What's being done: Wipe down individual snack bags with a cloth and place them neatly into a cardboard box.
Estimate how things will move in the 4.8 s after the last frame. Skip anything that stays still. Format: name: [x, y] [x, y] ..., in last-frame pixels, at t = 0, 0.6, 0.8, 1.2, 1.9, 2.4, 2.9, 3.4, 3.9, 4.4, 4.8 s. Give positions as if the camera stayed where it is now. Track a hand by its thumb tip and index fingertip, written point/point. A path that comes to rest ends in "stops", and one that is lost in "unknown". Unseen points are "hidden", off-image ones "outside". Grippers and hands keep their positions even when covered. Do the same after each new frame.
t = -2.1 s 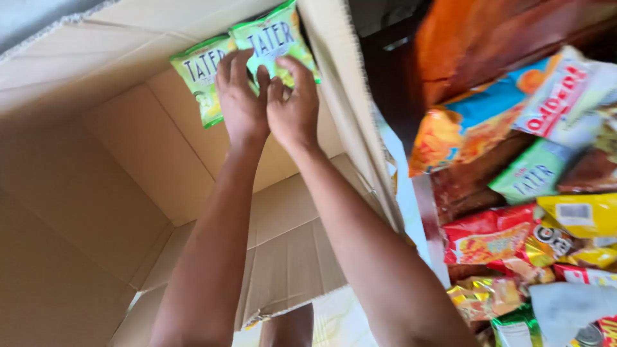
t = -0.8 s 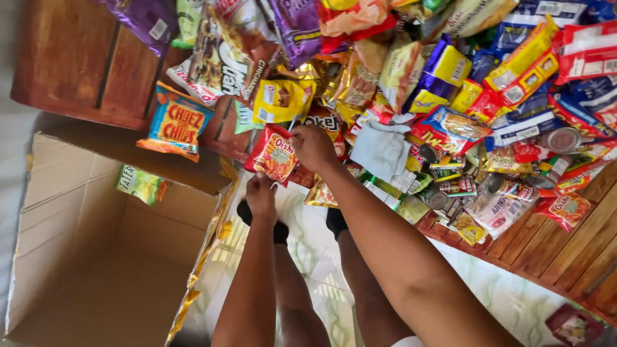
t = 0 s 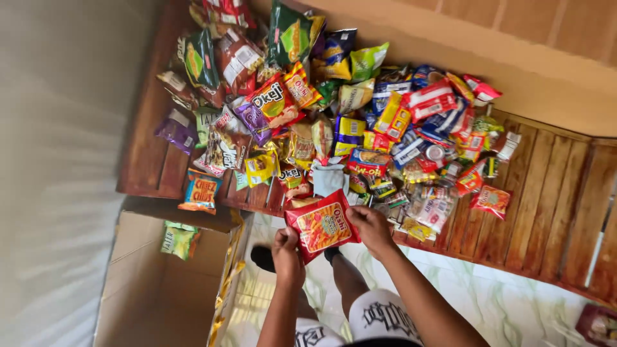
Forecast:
red Oishi prawn cracker bag: [323, 227] [390, 315] [385, 311] [376, 293] [370, 268] [351, 264] [342, 275] [329, 262] [308, 220] [297, 203] [305, 211]
light blue-grey cloth: [329, 178] [329, 178] [329, 178] [329, 178] [329, 178] [329, 178] [329, 178] [329, 178] [329, 178] [321, 187] [310, 202]
left hand: [291, 232]/[294, 236] [335, 268]/[341, 266] [333, 266]/[337, 275] [317, 260]/[331, 262] [333, 267]/[341, 276] [292, 268]/[322, 260] [301, 254]/[307, 257] [297, 242]/[308, 237] [288, 204]/[292, 205] [287, 198]/[283, 194] [299, 200]/[306, 196]
right hand: [346, 213]/[343, 214] [396, 250]/[380, 251] [388, 254]/[384, 251] [395, 236]/[382, 239] [382, 249]/[386, 257] [369, 255]/[359, 262] [363, 257]/[358, 256] [351, 252]/[349, 249] [330, 205]/[329, 206] [327, 188]/[334, 183] [318, 216]/[312, 195]

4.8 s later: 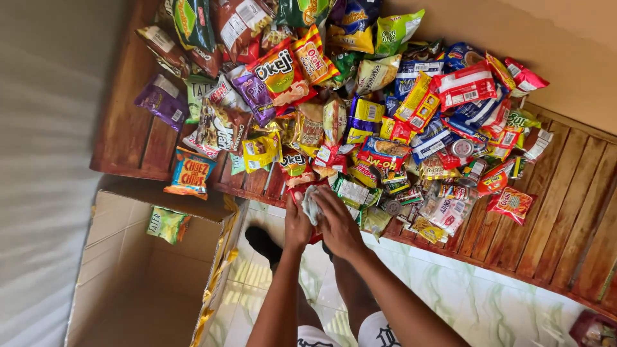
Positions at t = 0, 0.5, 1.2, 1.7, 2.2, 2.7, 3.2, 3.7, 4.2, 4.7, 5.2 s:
red Oishi prawn cracker bag: [306, 210] [319, 235] [335, 253] [343, 271] [349, 264] [342, 259] [329, 245] [318, 243] [325, 258] [338, 275] [353, 269]
light blue-grey cloth: [312, 203] [313, 196] [344, 194] [353, 240] [374, 239] [386, 216] [373, 243] [346, 301] [349, 243] [347, 249] [371, 209]
left hand: [299, 194]/[307, 189] [305, 208]/[312, 202] [310, 229]/[324, 229] [321, 236]/[335, 237] [325, 245]/[334, 237] [330, 247]/[329, 237] [297, 242]/[309, 224] [288, 234]/[308, 220] [304, 246]/[322, 242] [330, 253]/[337, 247] [330, 254]/[345, 258]
right hand: [320, 215]/[314, 191] [329, 199]/[326, 189] [348, 202]/[344, 184] [349, 253]/[347, 222] [384, 231]/[359, 218] [391, 204]/[375, 209] [368, 235]/[359, 235] [369, 302]/[342, 292] [339, 268]/[333, 238] [345, 261]/[346, 243] [365, 210]/[368, 201]

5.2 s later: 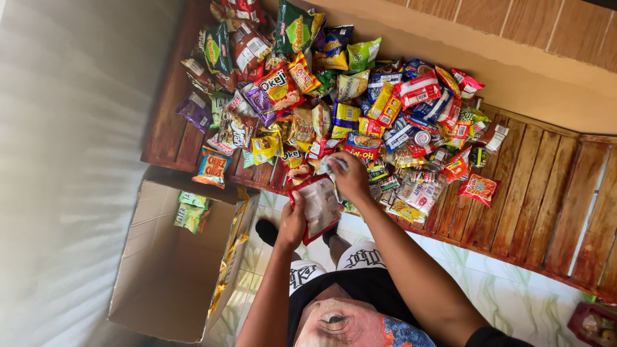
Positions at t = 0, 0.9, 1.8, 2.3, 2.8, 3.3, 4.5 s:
red Oishi prawn cracker bag: [317, 207] [286, 193] [277, 189] [310, 209] [313, 219] [308, 216] [285, 197]
light blue-grey cloth: [331, 166] [325, 186] [330, 180] [293, 180] [301, 187] [323, 161] [315, 188]
left hand: [298, 193]/[314, 203] [251, 196]/[276, 176] [241, 192]/[262, 174] [286, 193]/[304, 204] [293, 198]/[308, 204] [312, 211]/[312, 205] [265, 201]/[270, 190]
right hand: [325, 164]/[328, 160] [333, 172]/[326, 174] [322, 185]/[324, 180] [303, 177]/[298, 166] [309, 182]/[303, 170] [324, 169]/[324, 160] [310, 193]/[315, 181]

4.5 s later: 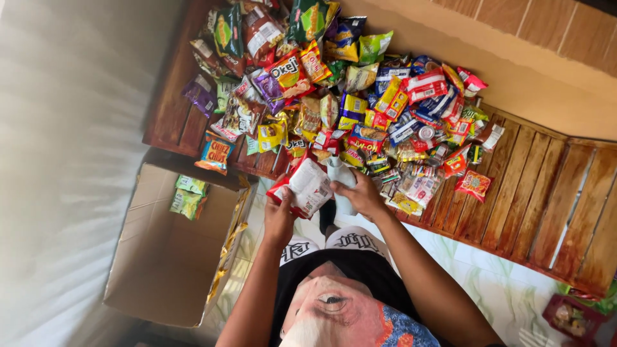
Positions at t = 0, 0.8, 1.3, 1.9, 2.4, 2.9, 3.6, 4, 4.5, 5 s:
red Oishi prawn cracker bag: [305, 187] [297, 185] [295, 192] [311, 184] [323, 177] [321, 167] [268, 180] [231, 198] [204, 217] [194, 207]
light blue-grey cloth: [340, 179] [336, 178] [304, 174] [287, 182] [329, 145] [341, 147] [339, 141] stops
left hand: [286, 190]/[289, 179] [272, 182]/[287, 179] [283, 187]/[296, 187] [300, 192]/[303, 200] [312, 170]/[315, 169] [310, 176]/[318, 164] [250, 171]/[246, 168] [206, 191]/[211, 192] [185, 207]/[188, 210] [176, 197]/[180, 199]
right hand: [332, 184]/[335, 173] [330, 184]/[345, 175] [307, 178]/[309, 159] [290, 179]/[290, 166] [333, 137]/[335, 144] [340, 147]/[345, 142] [280, 171]/[282, 163] [246, 178]/[250, 180] [210, 211]/[217, 209] [200, 204]/[204, 202]

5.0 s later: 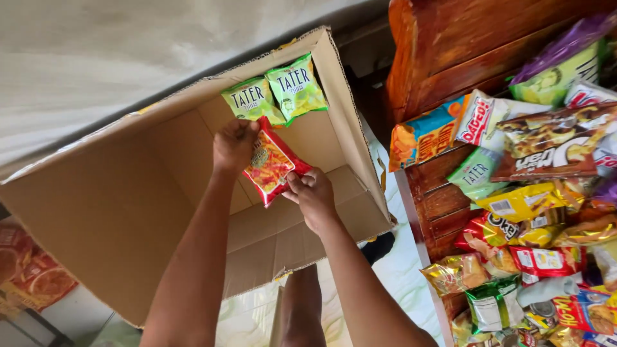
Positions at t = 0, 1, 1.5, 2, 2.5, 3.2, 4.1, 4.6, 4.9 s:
red Oishi prawn cracker bag: [271, 163] [247, 97] [250, 93] [258, 89] stops
blue and orange Cheez Chips bag: [430, 132] [430, 132] [430, 132] [430, 132] [430, 132] [418, 117] outside outside outside
left hand: [256, 124]/[256, 128] [231, 90]/[209, 92] [240, 99]/[211, 99] [238, 103]/[225, 100] [370, 107]/[352, 86] [363, 124]/[356, 123] [464, 343]/[457, 343] outside outside
right hand: [291, 174]/[295, 171] [266, 110]/[268, 113] [266, 113]/[264, 111] [265, 126]/[263, 121] [396, 134]/[388, 126] [436, 115]/[439, 106] [527, 328]/[517, 323] outside outside/[524, 346]

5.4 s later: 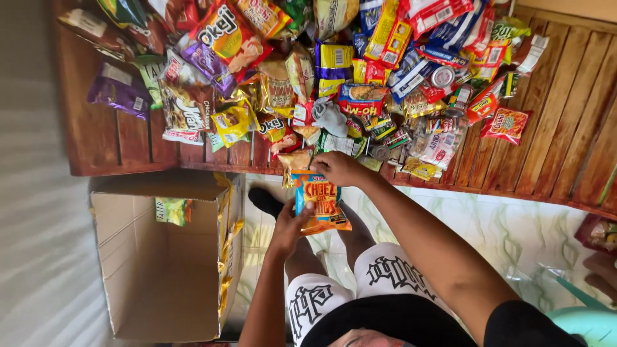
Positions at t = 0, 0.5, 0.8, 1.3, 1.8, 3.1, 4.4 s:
light blue-grey cloth: [330, 118] [330, 118] [320, 121] [314, 155] [296, 178] [391, 225] [282, 321]
blue and orange Cheez Chips bag: [319, 202] [309, 192] [303, 189] [297, 186] [297, 198] [330, 261] [284, 271]
left hand: [306, 205]/[307, 203] [305, 195]/[306, 192] [302, 191]/[301, 187] [294, 187]/[285, 176] [320, 202]/[310, 190] [341, 291]/[319, 243] [313, 291]/[289, 248]
right hand: [312, 171]/[315, 170] [310, 165]/[310, 164] [310, 147]/[317, 144] [320, 170]/[328, 154] [301, 177]/[293, 163] [363, 225]/[351, 189] [303, 287]/[283, 269]

